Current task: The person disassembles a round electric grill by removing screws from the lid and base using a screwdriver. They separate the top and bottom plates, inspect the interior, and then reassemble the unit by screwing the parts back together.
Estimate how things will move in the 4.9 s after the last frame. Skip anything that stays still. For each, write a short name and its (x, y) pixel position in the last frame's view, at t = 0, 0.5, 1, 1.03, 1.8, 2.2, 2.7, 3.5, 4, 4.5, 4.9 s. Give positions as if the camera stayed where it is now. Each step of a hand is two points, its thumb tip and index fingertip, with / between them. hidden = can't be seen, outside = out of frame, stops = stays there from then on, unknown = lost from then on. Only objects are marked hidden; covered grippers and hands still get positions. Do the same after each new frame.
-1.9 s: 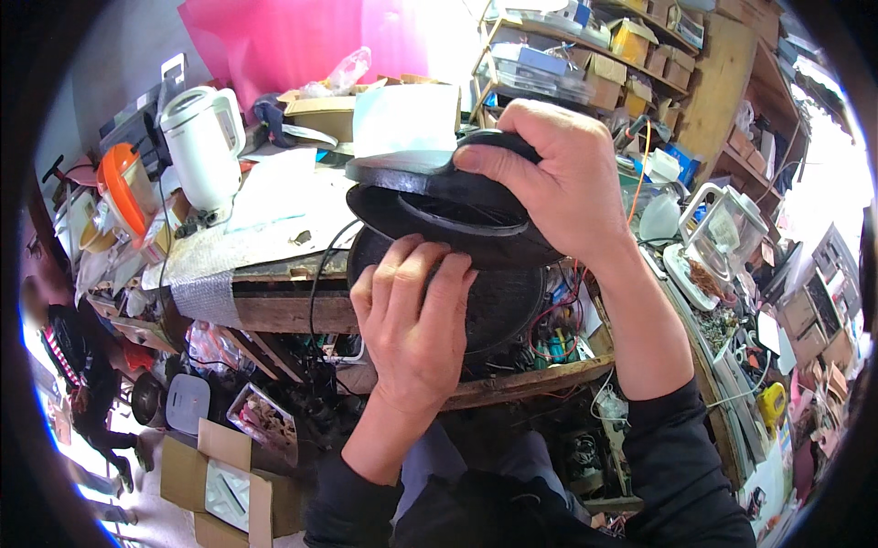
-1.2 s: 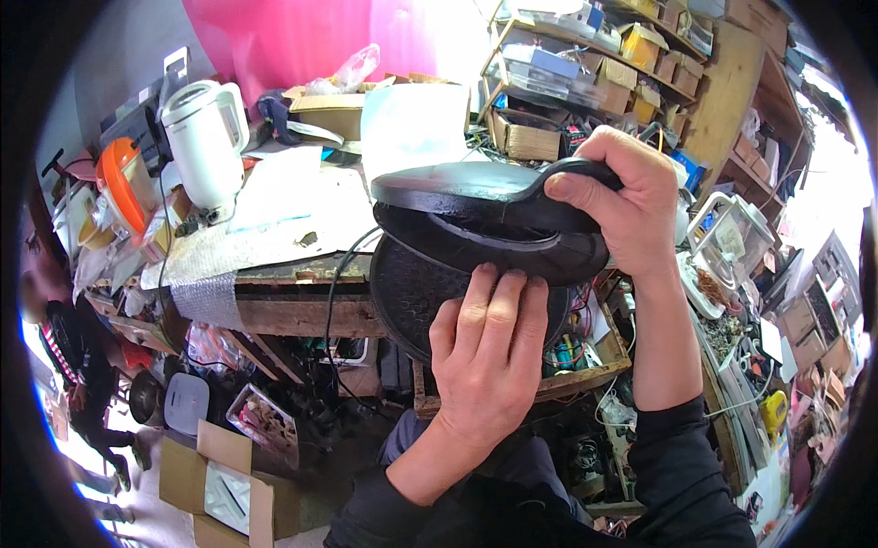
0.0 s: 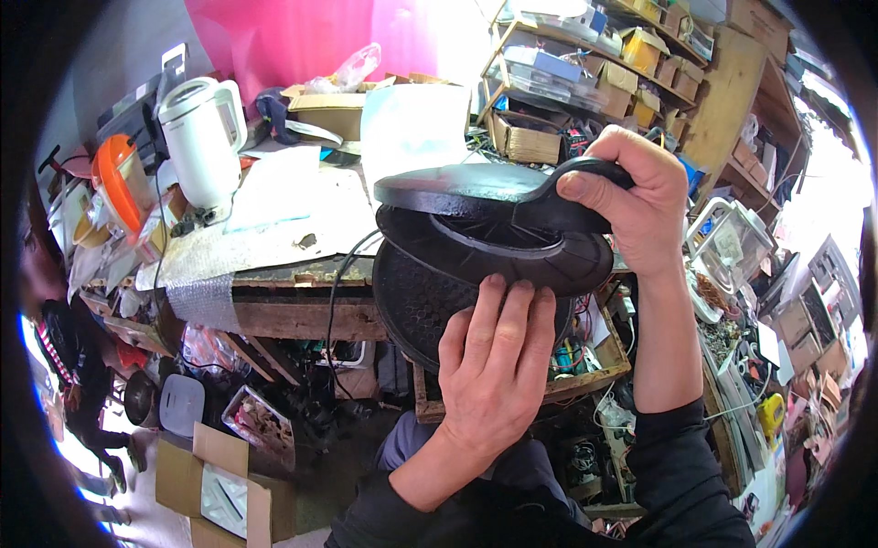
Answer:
round black electric grill: (481, 260) (479, 263) (483, 263) (483, 263) (479, 264) (478, 268) (487, 284) (486, 290) (441, 232) (438, 231) (442, 238)
left hand: (528, 334)/(540, 296) (521, 335)/(535, 299) (514, 337)/(528, 297) (516, 336)/(531, 296) (554, 348)/(564, 309) (536, 394)/(547, 365) (388, 327)/(401, 316) (420, 348)/(414, 325) (480, 279)/(445, 273) (488, 297)/(476, 300) (454, 330)/(439, 299)
right hand: (552, 180)/(579, 178) (543, 182)/(576, 177) (529, 186)/(566, 176) (533, 184)/(568, 175) (581, 234)/(612, 214) (555, 342)/(586, 303) (507, 396)/(535, 368) (566, 364)/(593, 290) (542, 181)/(537, 167) (486, 181)/(484, 166) (368, 193)/(365, 197)

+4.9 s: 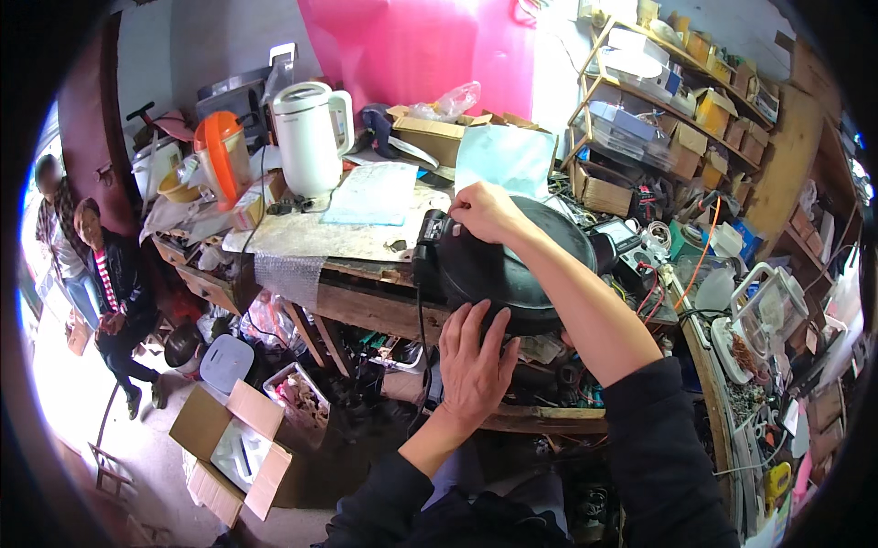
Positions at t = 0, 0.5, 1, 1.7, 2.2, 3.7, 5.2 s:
round black electric grill: (516, 263) (506, 265) (506, 265) (506, 265) (506, 265) (506, 265) (535, 254)
left hand: (511, 342)/(504, 312) (510, 345)/(509, 310) (509, 346)/(511, 312) (508, 345)/(509, 307) (505, 348)/(510, 310) (510, 350)/(513, 310) (482, 305)/(499, 269)
right hand: (459, 215)/(456, 218) (440, 233)/(444, 225) (442, 236)/(444, 228) (446, 242)/(450, 238) (446, 239)/(453, 236) (444, 235)/(444, 229) (597, 289)/(604, 278)

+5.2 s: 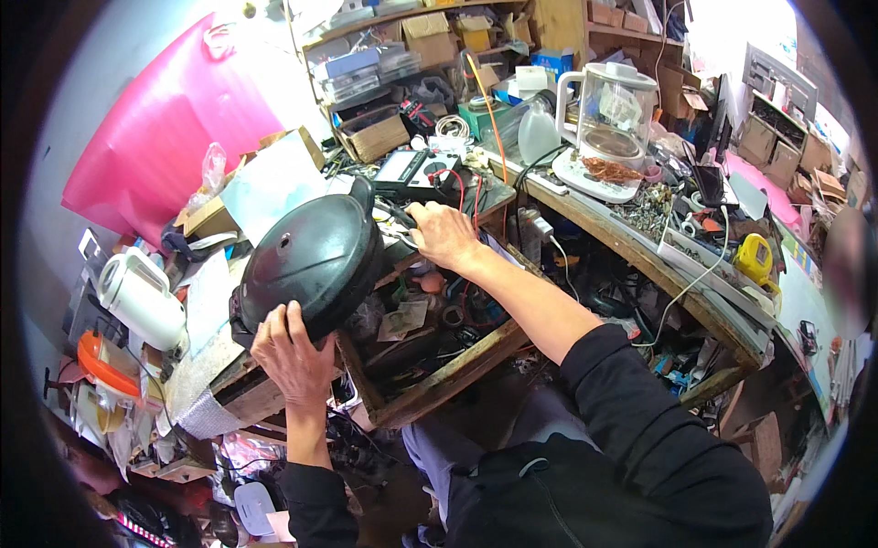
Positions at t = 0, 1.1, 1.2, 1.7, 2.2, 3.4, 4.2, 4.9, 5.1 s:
round black electric grill: (311, 263) (298, 279) (297, 280) (281, 292) (280, 295) (249, 298) (260, 298) stops
teal-handled screwdriver: hidden hidden hidden hidden hidden (297, 261) (291, 282) (252, 277) (249, 287)
left hand: (320, 332)/(292, 303) (313, 346)/(279, 321) (320, 346)/(292, 324) (331, 355)/(319, 330) (341, 351)/(329, 328) (246, 318)/(242, 317) (247, 306)/(243, 306) (242, 312)/(241, 309) (242, 313)/(240, 312)
right hand: (412, 230)/(413, 215) (408, 195)/(408, 181) (395, 179)/(396, 167) (295, 216)/(305, 212) (320, 217)/(336, 216) (343, 251)/(320, 232) (335, 276)/(318, 257) (272, 263)/(262, 244) (265, 275)/(259, 258)

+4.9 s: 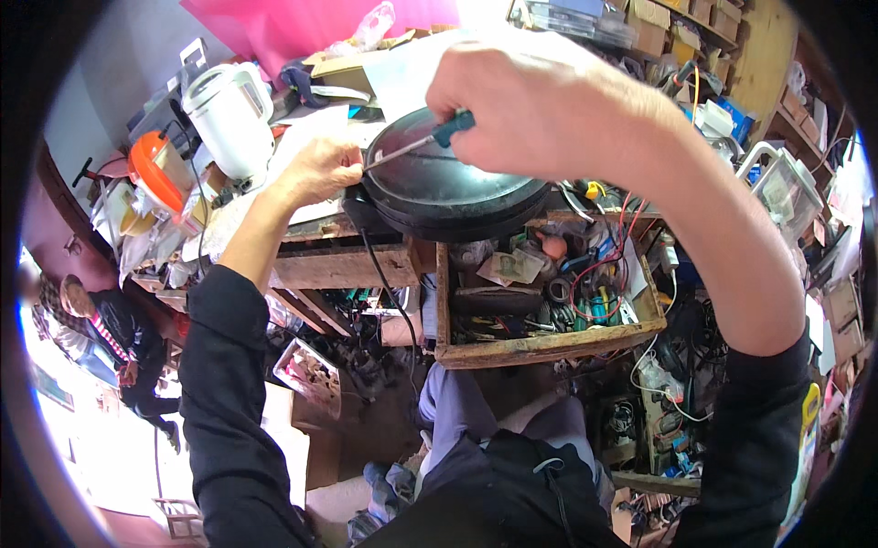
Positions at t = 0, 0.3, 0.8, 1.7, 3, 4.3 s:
round black electric grill: (453, 175) (453, 175) (453, 175) (453, 175) (420, 158) (480, 169)
teal-handled screwdriver: (428, 140) (427, 149) (457, 188) (456, 206) (443, 176) (569, 162)
left hand: (355, 173)/(354, 170) (355, 175)/(353, 172) (359, 171)/(355, 169) (355, 168)/(352, 168) (376, 179)/(378, 172) (370, 182)/(359, 162)
right hand: (469, 138)/(457, 112) (460, 147)/(456, 125) (508, 212)/(502, 194) (508, 241)/(497, 206) (510, 202)/(473, 187) (589, 128)/(592, 123)

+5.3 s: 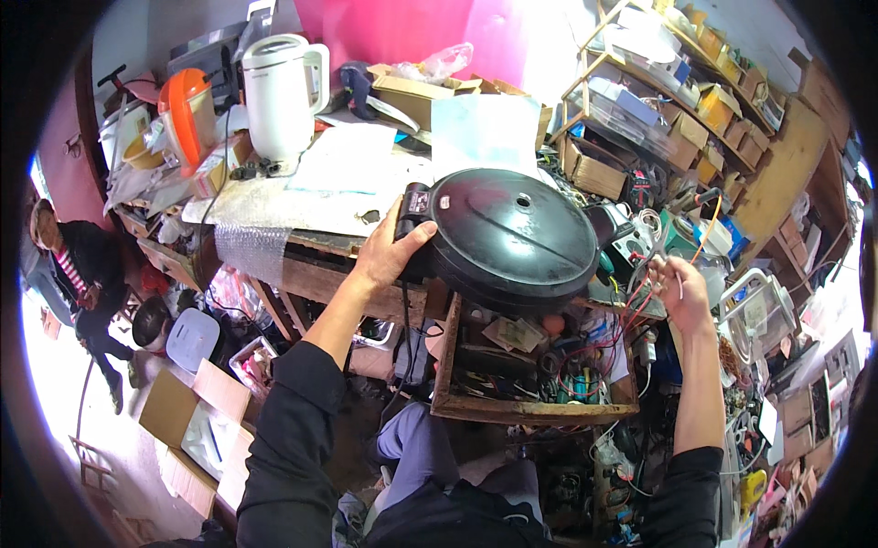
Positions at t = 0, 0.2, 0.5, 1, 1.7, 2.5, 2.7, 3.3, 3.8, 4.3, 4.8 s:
metal long-nose pliers: (654, 260) (651, 173) (495, 197) (471, 196) (465, 192) stops
right hand: (671, 255)/(670, 268) (669, 202)/(653, 194) (518, 213)/(525, 207) (499, 205)/(502, 198) (495, 194)/(494, 188) (487, 192)/(488, 187) (488, 191)/(489, 187) (492, 192)/(489, 187) (495, 199)/(492, 187) (495, 194)/(492, 186) (493, 185)/(500, 180)

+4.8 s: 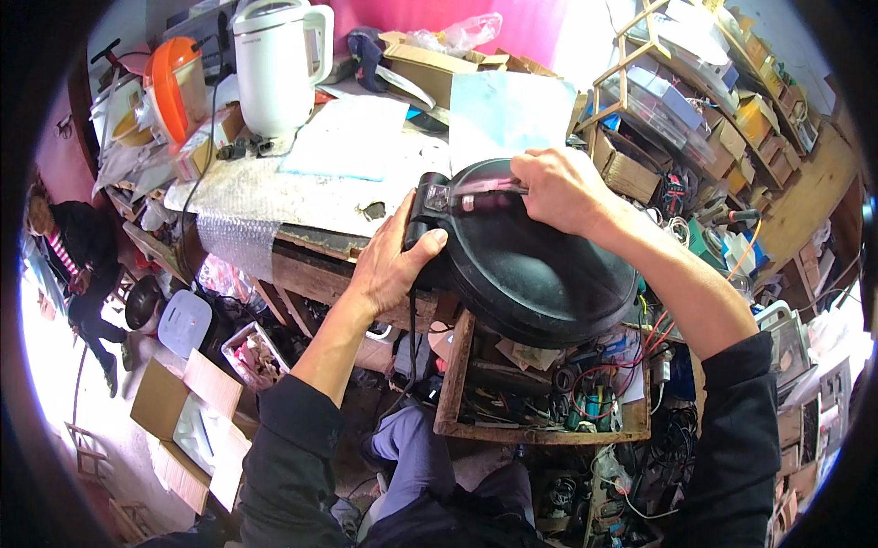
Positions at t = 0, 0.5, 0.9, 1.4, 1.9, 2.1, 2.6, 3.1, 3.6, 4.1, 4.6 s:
metal long-nose pliers: (499, 185) (529, 168) (557, 195) (573, 273) (567, 266) (562, 267) (564, 263) (567, 262) (553, 244) (491, 189) (486, 193)
left hand: (445, 235)/(419, 190) (444, 237)/(419, 191) (435, 216)/(426, 190) (427, 198)/(437, 210) (430, 196)/(440, 214) (431, 190)/(437, 205) (428, 180)/(429, 191) (428, 182)/(428, 190) (388, 213)/(394, 198) (395, 210)/(407, 170) (399, 220)/(409, 183)
right hand: (529, 182)/(538, 177) (540, 176)/(560, 174) (565, 210)/(590, 211) (584, 302)/(612, 307) (579, 293)/(607, 302) (574, 293)/(604, 302) (575, 295)/(603, 300) (576, 293)/(605, 301) (566, 267)/(588, 269) (533, 194)/(525, 187) (530, 193)/(525, 191)

